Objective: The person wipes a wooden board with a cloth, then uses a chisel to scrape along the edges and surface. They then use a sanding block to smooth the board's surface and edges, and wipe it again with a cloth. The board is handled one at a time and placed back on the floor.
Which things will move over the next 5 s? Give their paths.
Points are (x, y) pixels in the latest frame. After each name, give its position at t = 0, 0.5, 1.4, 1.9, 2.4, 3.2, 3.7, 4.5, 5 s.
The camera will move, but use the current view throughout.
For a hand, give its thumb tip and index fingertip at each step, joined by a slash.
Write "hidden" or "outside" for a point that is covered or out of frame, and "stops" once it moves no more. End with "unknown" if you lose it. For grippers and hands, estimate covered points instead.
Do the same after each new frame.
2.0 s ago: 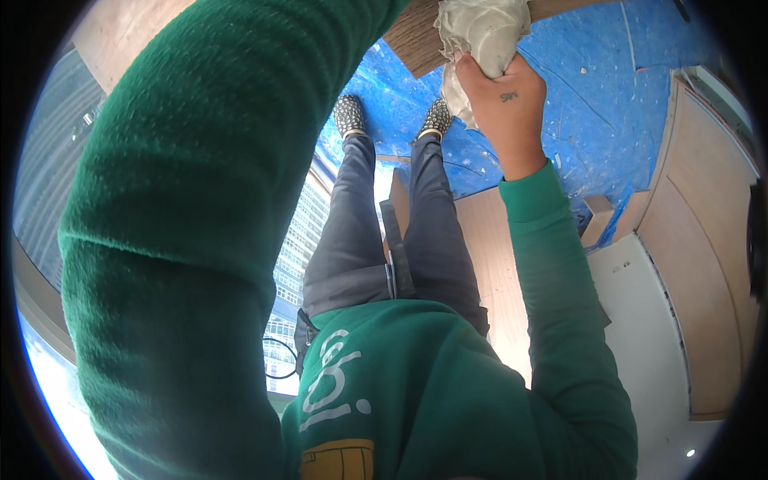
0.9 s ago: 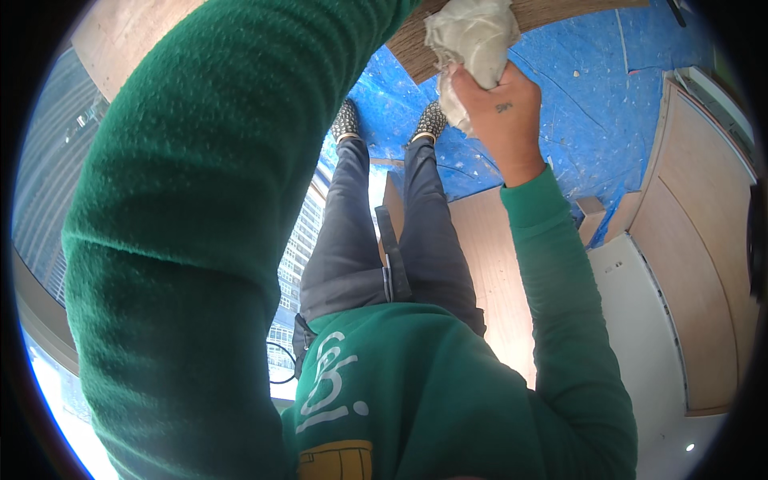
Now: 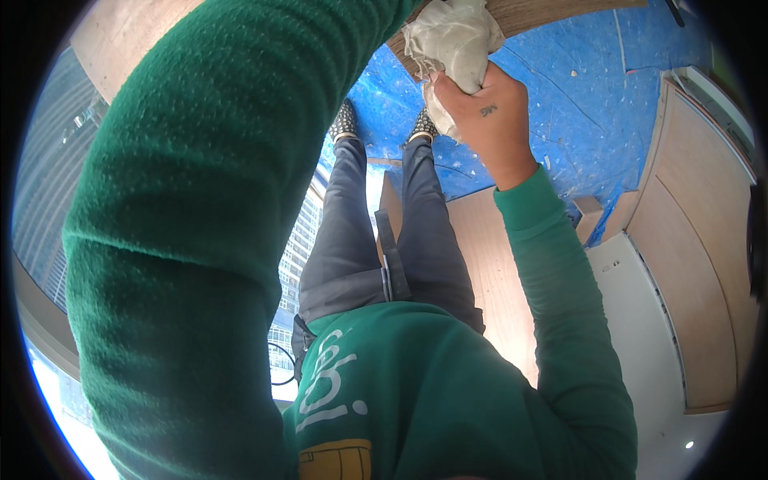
crumpled off-white cloth: (454, 48) (447, 52) (466, 43) (467, 41) (503, 33) (542, 1) (432, 48) outside outside
right hand: (431, 79)/(446, 79) (429, 82)/(443, 79) (460, 64)/(469, 64) (468, 67)/(477, 63) (479, 46)/(485, 52) outside (464, 45)/(456, 37) outside outside

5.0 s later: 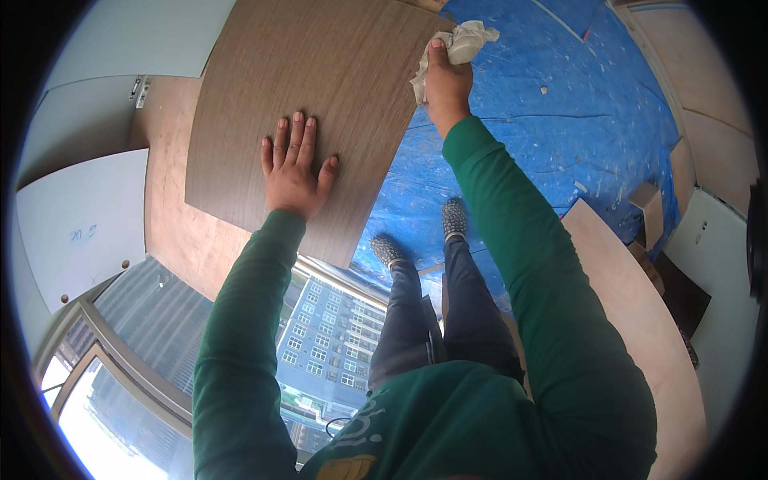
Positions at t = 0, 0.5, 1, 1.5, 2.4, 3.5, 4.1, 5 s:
crumpled off-white cloth: (454, 48) (401, 64) (254, 28) (431, 58) outside stops
brown wood-grain board: (312, 120) (312, 120) (312, 120) (312, 120) (312, 120) (302, 106) (298, 99) (205, 356)
left hand: (328, 159)/(309, 119) (335, 160)/(314, 119) (342, 155)/(323, 114) (337, 158)/(319, 118) (352, 159)/(332, 122) (318, 225)/(329, 235) (330, 207)/(351, 195) (268, 431)/(242, 375)
right hand: (436, 43)/(436, 42) (403, 81)/(427, 40) (242, 48)/(251, 5) (427, 73)/(437, 34) outside (559, 19)/(554, 19) (567, 58)/(565, 57) (555, 50)/(558, 50)

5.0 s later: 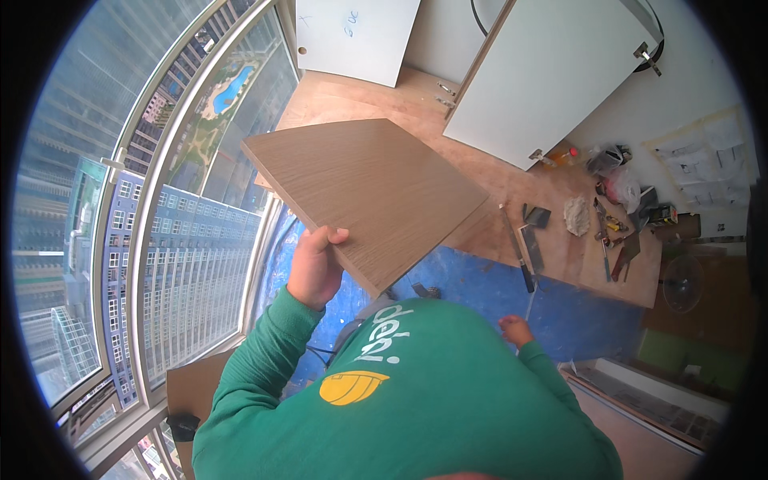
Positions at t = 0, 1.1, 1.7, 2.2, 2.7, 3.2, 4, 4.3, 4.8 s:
brown wood-grain board: (366, 192) (357, 160) (366, 172) (370, 179) stops
left hand: (341, 231)/(348, 209) (379, 222)/(371, 208) (386, 241)/(389, 249) (398, 265)/(390, 275) (462, 238)/(462, 221) (484, 220)/(498, 235) (325, 324)/(321, 327) (376, 346)/(370, 351) (393, 352)/(400, 361)
right hand: (499, 321)/(500, 323) (508, 318)/(510, 319) (506, 322)/(507, 324) (502, 322)/(503, 327) (513, 250)/(485, 251) (498, 247)/(509, 220) (499, 334)/(500, 328) (508, 306)/(509, 300) (534, 362)/(534, 361)

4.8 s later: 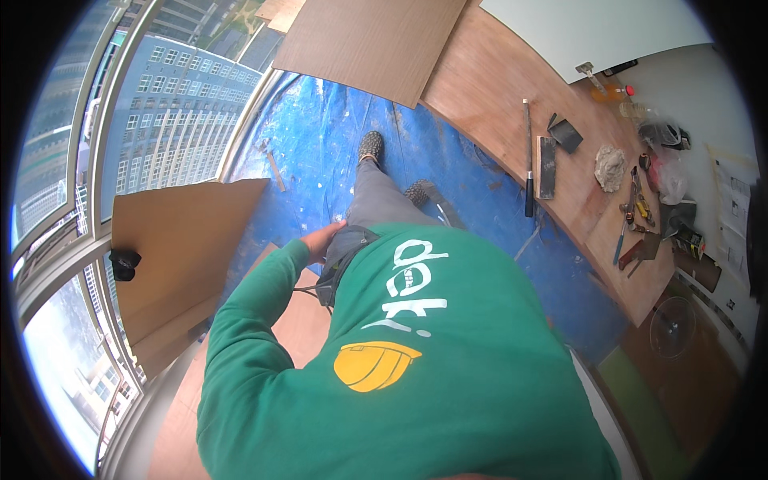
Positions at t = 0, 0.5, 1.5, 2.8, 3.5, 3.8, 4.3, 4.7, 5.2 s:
long black-handled metal chisel file: (529, 157) (529, 157) (530, 157) (390, 202) (414, 88) (379, 81) (429, 108) (435, 106) (418, 109)
left hand: (345, 220)/(354, 237) (344, 219)/(355, 235) (322, 175)/(324, 159) (363, 77)/(386, 55) (357, 29)/(360, 8) stops
right hand: (501, 304)/(502, 304) (505, 298)/(507, 300) (520, 195)/(530, 189) (377, 248)/(377, 252) (416, 100)/(411, 114) (370, 85)/(371, 104) (428, 128)/(432, 131) (428, 117)/(437, 116) (414, 127)/(418, 130)

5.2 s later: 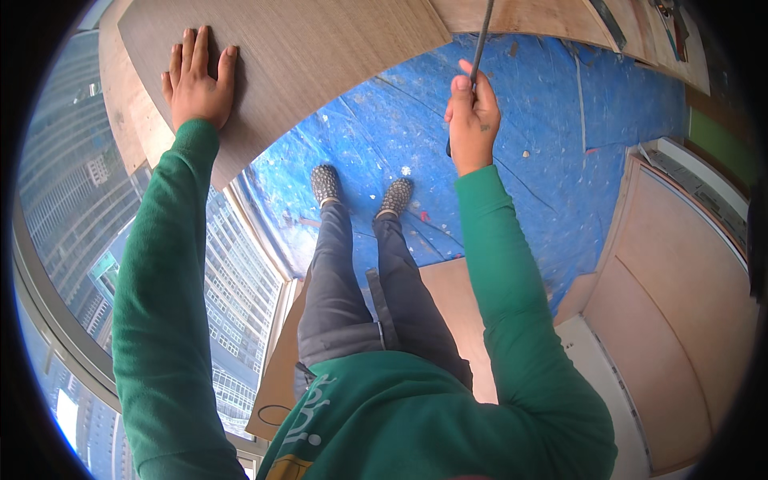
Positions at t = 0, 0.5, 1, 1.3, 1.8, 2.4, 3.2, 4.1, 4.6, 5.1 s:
long black-handled metal chisel file: (476, 62) (441, 86) (436, 96) (441, 98) (456, 120) (448, 108) (445, 103) (453, 68) (421, 111) (434, 78)
right hand: (450, 79)/(451, 76) (441, 120)/(441, 108) (431, 119)/(433, 107) (436, 111)/(436, 100) (473, 102)/(439, 92) (441, 114)/(449, 83) (441, 105)/(446, 74) (444, 77)/(451, 49) (415, 118)/(419, 86) (425, 90)/(431, 59)

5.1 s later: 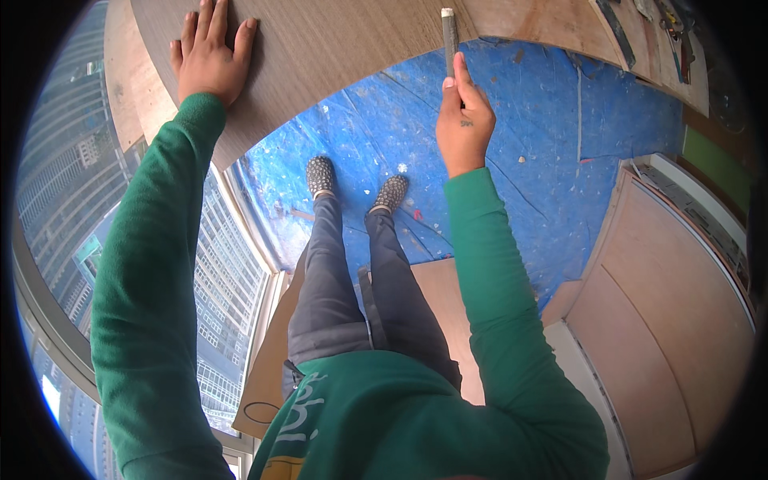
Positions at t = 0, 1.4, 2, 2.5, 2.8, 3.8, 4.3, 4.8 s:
long black-handled metal chisel file: (454, 78) (430, 69) (407, 114) (455, 55) (420, 108) (392, 100) (381, 133) (404, 102)
right hand: (443, 89)/(453, 59) (418, 87)/(426, 55) (407, 111)/(413, 79) (443, 64)/(455, 38) (427, 98)/(435, 71) (383, 118)/(387, 83) (386, 126)/(390, 97) (405, 102)/(412, 75)

